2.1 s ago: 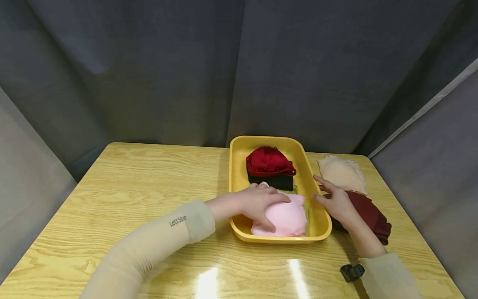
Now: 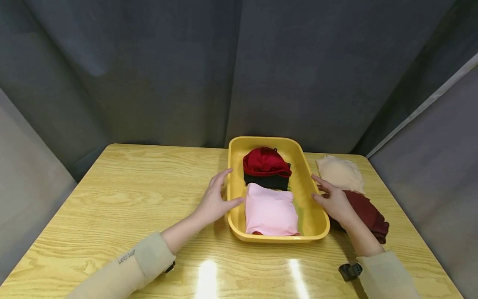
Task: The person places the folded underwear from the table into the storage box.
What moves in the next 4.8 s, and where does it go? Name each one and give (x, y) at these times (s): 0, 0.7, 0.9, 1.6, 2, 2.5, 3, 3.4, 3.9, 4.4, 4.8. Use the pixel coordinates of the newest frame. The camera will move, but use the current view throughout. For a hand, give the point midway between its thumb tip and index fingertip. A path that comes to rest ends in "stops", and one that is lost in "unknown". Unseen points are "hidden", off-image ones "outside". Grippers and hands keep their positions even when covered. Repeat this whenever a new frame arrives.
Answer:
folded maroon bra: (364, 213) (364, 213) (364, 213) (364, 213) (364, 213) (364, 213) (364, 213) (354, 218) (354, 217) stops
right hand: (317, 183) (317, 183) (317, 183) (330, 183) (353, 186) (373, 191) (372, 200) stops

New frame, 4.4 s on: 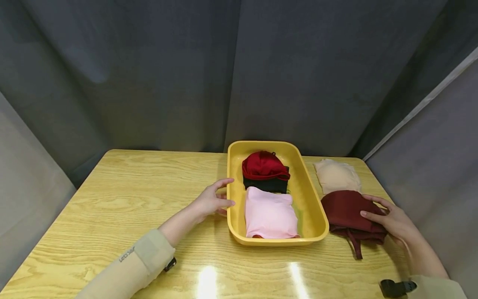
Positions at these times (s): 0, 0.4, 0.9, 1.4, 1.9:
folded maroon bra: (353, 214) (354, 211) (358, 209) (361, 206) (361, 197)
right hand: (363, 200) (367, 200) (377, 198) (380, 193) (383, 183)

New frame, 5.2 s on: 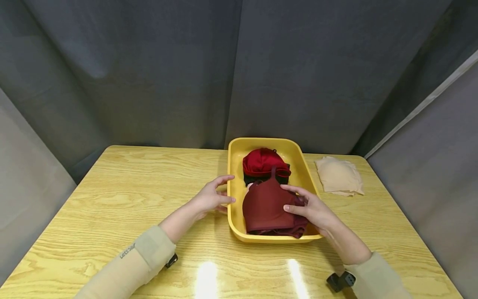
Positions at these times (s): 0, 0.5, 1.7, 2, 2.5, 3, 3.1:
right hand: (287, 195) (289, 197) (304, 182) (314, 174) (332, 161) (345, 149) (345, 148)

